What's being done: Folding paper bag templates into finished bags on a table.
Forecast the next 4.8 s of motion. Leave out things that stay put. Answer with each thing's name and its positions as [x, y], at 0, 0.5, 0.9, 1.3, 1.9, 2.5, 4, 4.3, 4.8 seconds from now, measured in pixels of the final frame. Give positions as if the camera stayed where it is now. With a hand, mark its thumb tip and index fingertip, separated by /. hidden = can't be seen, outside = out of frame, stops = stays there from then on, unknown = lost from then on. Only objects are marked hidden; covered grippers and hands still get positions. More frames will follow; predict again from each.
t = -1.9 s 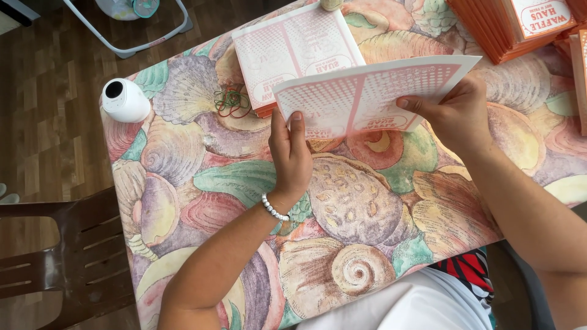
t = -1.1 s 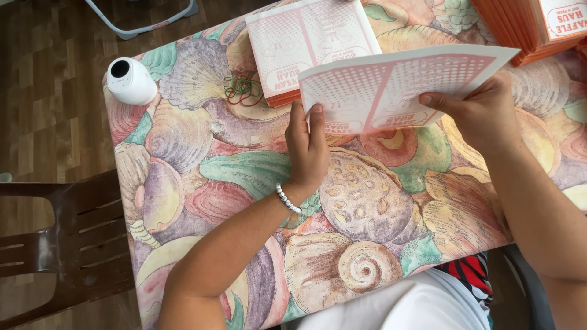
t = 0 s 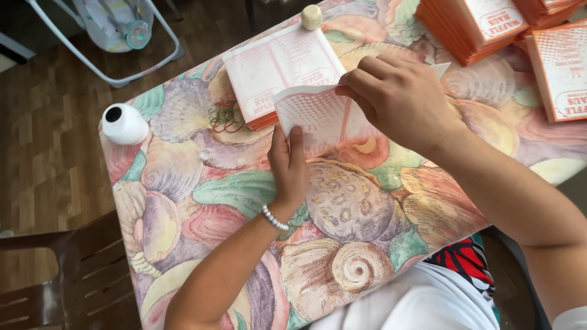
white and orange Waffle Haus paper bag template: [347, 115] [375, 189] [374, 183] stops
left hand: [297, 130]/[303, 129] [302, 159]/[292, 139] [311, 153]/[312, 148] [308, 153]/[311, 151] [307, 157]/[310, 154] [302, 155]/[316, 144] [312, 162]/[303, 168] [318, 158]/[317, 154] [319, 167]/[327, 149]
right hand: [342, 85]/[354, 88] [349, 141]/[345, 139] [349, 142]/[344, 141] [347, 142]/[346, 136] [352, 146]/[341, 144] [359, 146]/[339, 144] [360, 145]/[327, 150] [358, 148]/[333, 152] [374, 143]/[345, 144]

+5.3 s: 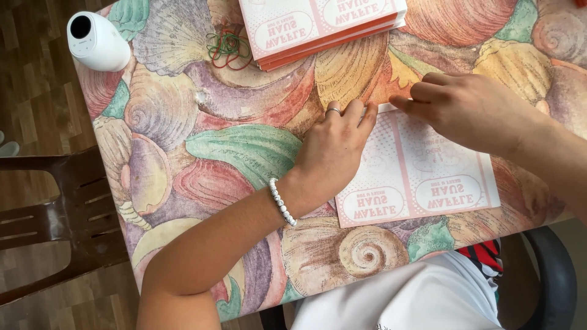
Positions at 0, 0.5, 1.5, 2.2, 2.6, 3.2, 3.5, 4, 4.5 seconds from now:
left hand: [350, 130]/[373, 103] [352, 130]/[373, 109] [366, 129]/[386, 104] [378, 134]/[383, 115] [387, 124]/[405, 103] [394, 131]/[404, 102] [394, 128]/[404, 109] [400, 126]/[422, 95] [401, 118]/[411, 105]
right hand: [425, 107]/[394, 98] [426, 106]/[393, 106] [441, 109]/[419, 105] [462, 106]/[424, 98] [462, 102]/[420, 102] [464, 107]/[439, 102] [467, 104]/[435, 98] [439, 103]/[457, 112] [490, 102]/[466, 97]

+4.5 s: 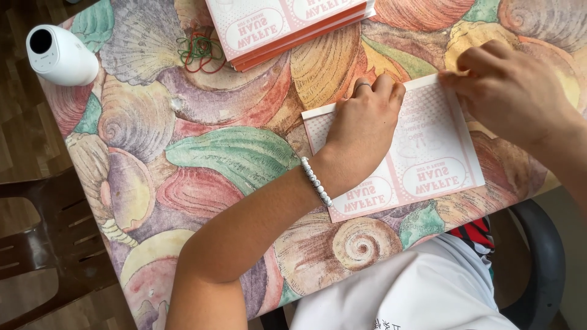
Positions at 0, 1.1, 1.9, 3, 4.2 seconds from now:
white and orange Waffle Haus paper bag template: [392, 147] [394, 154] [434, 118] [477, 69] [406, 156]
left hand: [382, 106]/[390, 93] [326, 129]/[337, 110] [422, 94]/[416, 80] [387, 94]/[375, 114] [343, 131]/[328, 99]
right hand: [466, 82]/[442, 80] [424, 103]/[420, 100] outside outside/[389, 1] [335, 92]/[332, 86]

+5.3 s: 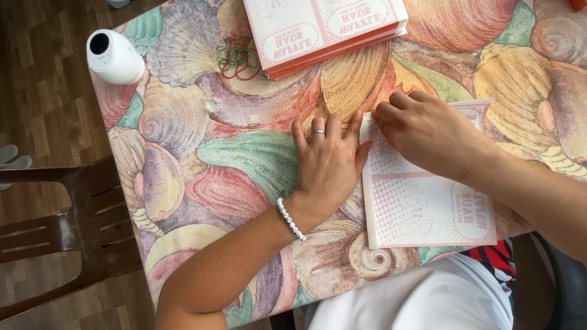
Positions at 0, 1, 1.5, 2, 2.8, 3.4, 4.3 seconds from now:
left hand: [368, 141]/[360, 114] [365, 139]/[373, 100] [364, 143]/[379, 115] [369, 147]/[389, 114] [375, 144]/[385, 109] [390, 137]/[400, 111] [394, 135]/[420, 107]
right hand: [396, 124]/[396, 133] [394, 125]/[382, 123] [464, 111]/[438, 110] [463, 123]/[442, 114] [472, 122]/[421, 111] [473, 121]/[435, 109] [480, 118]/[436, 106]

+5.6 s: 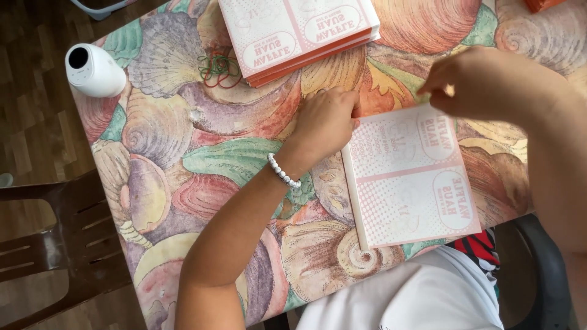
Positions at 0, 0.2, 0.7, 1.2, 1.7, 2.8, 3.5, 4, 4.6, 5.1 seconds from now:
white and orange Waffle Haus paper bag template: [406, 173] [407, 132] [420, 62] [411, 96] [388, 88] [411, 99] [402, 103] [391, 104] [359, 121] [378, 103]
left hand: [357, 121]/[355, 116] [346, 87]/[346, 89] [350, 86]/[353, 68] [331, 71]/[337, 66] [329, 58]/[328, 50] [377, 80]/[389, 65] [372, 83]/[385, 68] [365, 77]/[371, 59] [355, 69]/[361, 60] [349, 69]/[358, 52]
right hand: [437, 89]/[424, 96] [459, 44]/[442, 6] [438, 54]/[449, 26] [451, 65]/[448, 56] [475, 94]/[449, 29] [411, 77]/[439, 27] [407, 82]/[429, 61] [420, 85]/[451, 59] [413, 133]/[420, 95] [437, 77]/[444, 53]

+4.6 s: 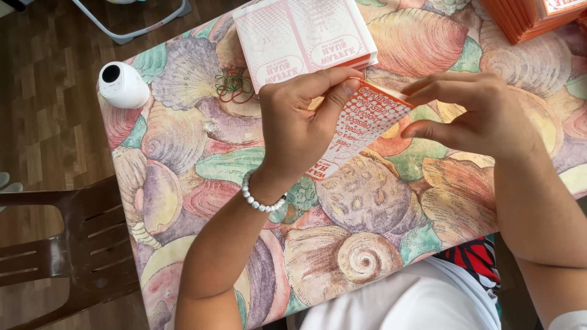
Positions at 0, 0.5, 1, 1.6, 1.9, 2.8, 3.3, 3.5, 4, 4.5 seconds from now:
white and orange Waffle Haus paper bag template: [358, 126] [375, 112] [381, 113] [403, 127] [413, 139] [408, 123] [406, 124] [405, 122] stops
left hand: [354, 80]/[359, 74] [348, 80]/[356, 67] [357, 85]/[357, 75] [365, 91]/[365, 79] [367, 95]/[369, 88] [365, 125]/[370, 113] [371, 145]/[379, 117] [371, 148]/[381, 113] stops
right hand: [406, 139]/[411, 106] [425, 92]/[431, 72] [439, 89]/[453, 71] [445, 80]/[458, 67] [444, 73]/[455, 64] [385, 159]/[383, 156] [409, 153]/[392, 155] [411, 151]/[393, 150] [441, 149]/[427, 145] [447, 148]/[431, 145]

